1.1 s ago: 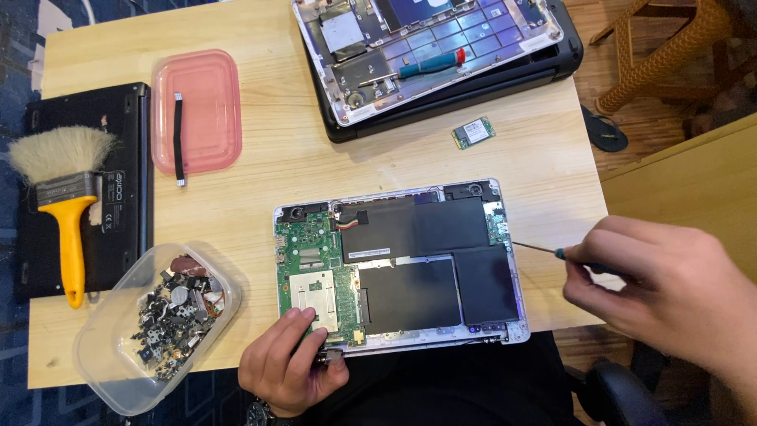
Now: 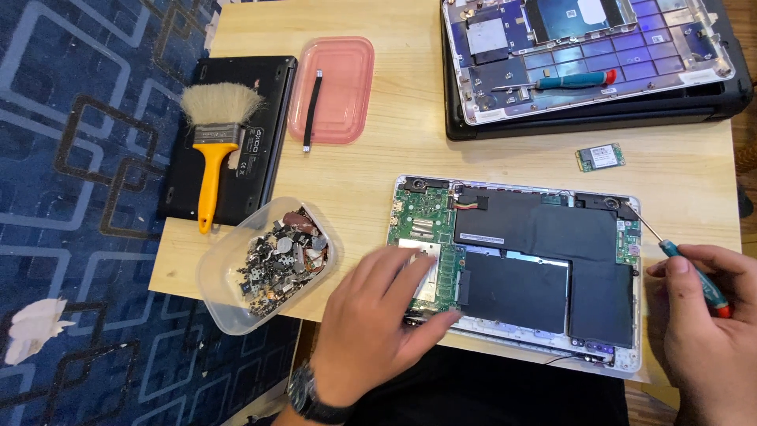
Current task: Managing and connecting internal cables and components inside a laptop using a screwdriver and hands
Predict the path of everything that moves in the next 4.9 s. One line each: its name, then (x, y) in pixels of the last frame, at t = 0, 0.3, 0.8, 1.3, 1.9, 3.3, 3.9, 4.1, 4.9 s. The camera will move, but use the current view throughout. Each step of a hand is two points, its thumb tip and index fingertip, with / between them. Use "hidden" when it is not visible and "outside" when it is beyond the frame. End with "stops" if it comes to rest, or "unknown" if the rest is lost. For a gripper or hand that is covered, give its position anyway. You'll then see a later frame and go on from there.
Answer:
teal precision screwdriver with red cap: (679, 259) (676, 261) (674, 257) (653, 245) (684, 237) (680, 228) stops
left hand: (459, 309)/(431, 258) (484, 236)/(450, 187) (470, 214)/(456, 186) (465, 225)/(457, 182) (522, 241)/(497, 183) (427, 328)/(422, 314) (421, 316)/(415, 314) stops
right hand: (677, 260)/(686, 252) (674, 259)/(682, 252) (673, 255)/(679, 248) (645, 247)/(648, 240) (675, 236)/(680, 228) (691, 246)/(683, 240) (689, 243)/(685, 232) stops

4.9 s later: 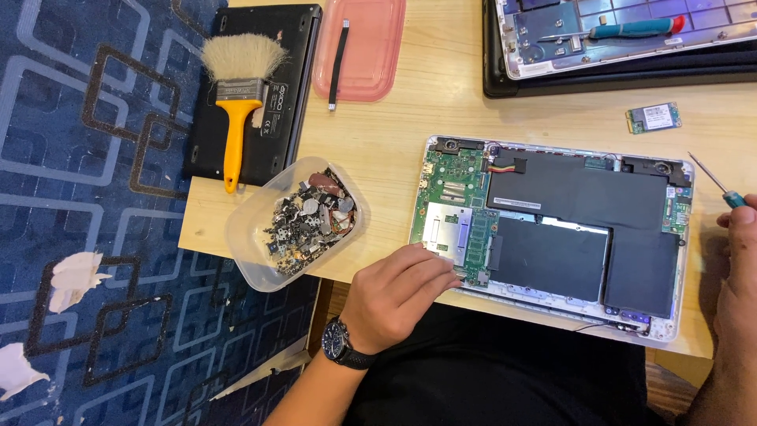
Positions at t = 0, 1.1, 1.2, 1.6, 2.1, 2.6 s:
teal precision screwdriver with red cap: (733, 199) (730, 209) (729, 206) (736, 209) (581, 325) (493, 316)
right hand: (747, 215)/(740, 203) (737, 214)/(736, 204) (737, 215)/(736, 204) (735, 225)/(745, 221) (552, 338)/(532, 303) (507, 332)/(463, 271)

